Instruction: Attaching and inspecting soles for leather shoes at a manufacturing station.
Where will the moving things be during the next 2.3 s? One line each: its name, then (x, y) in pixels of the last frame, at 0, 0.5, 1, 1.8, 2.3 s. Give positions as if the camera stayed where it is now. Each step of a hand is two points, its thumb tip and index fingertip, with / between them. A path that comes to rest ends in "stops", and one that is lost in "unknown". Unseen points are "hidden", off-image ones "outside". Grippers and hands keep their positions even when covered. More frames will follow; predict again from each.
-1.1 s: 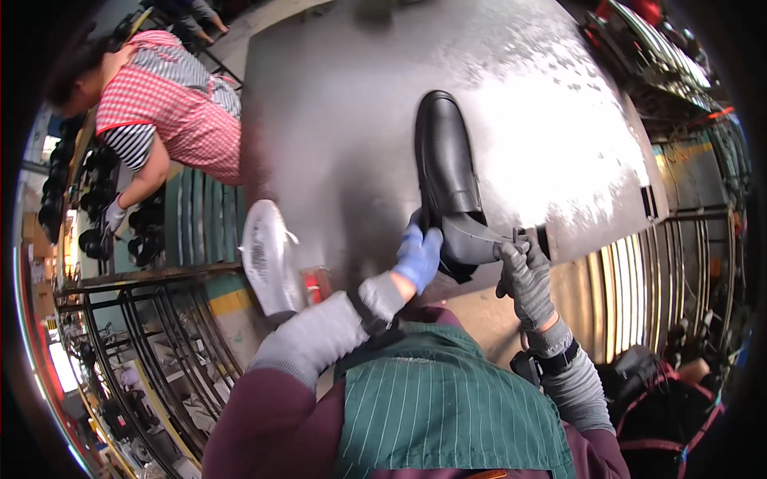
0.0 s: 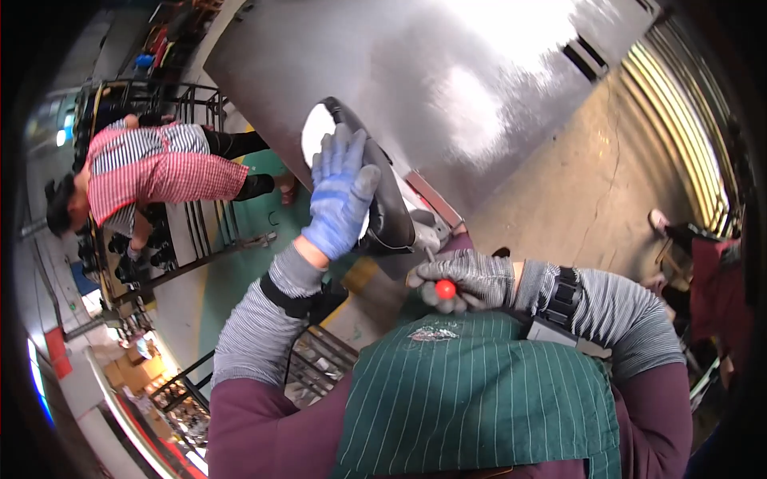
black leather shoe upper: (374, 186) (622, 78) (559, 15) outside outside
shoe last with white insole: (333, 168) (554, 76) (523, 40) outside hidden
metal last stand with red knob: (422, 237) (523, 171) (584, 94) outside outside
left hand: (375, 172)/(360, 135) (577, 131)/(540, 96) (545, 118)/(503, 101) outside (459, 48)/(453, 48)
right hand: (423, 273)/(419, 284) (529, 212)/(529, 214) (579, 128)/(560, 104) (563, 57)/(555, 44) (614, 98)/(609, 90)

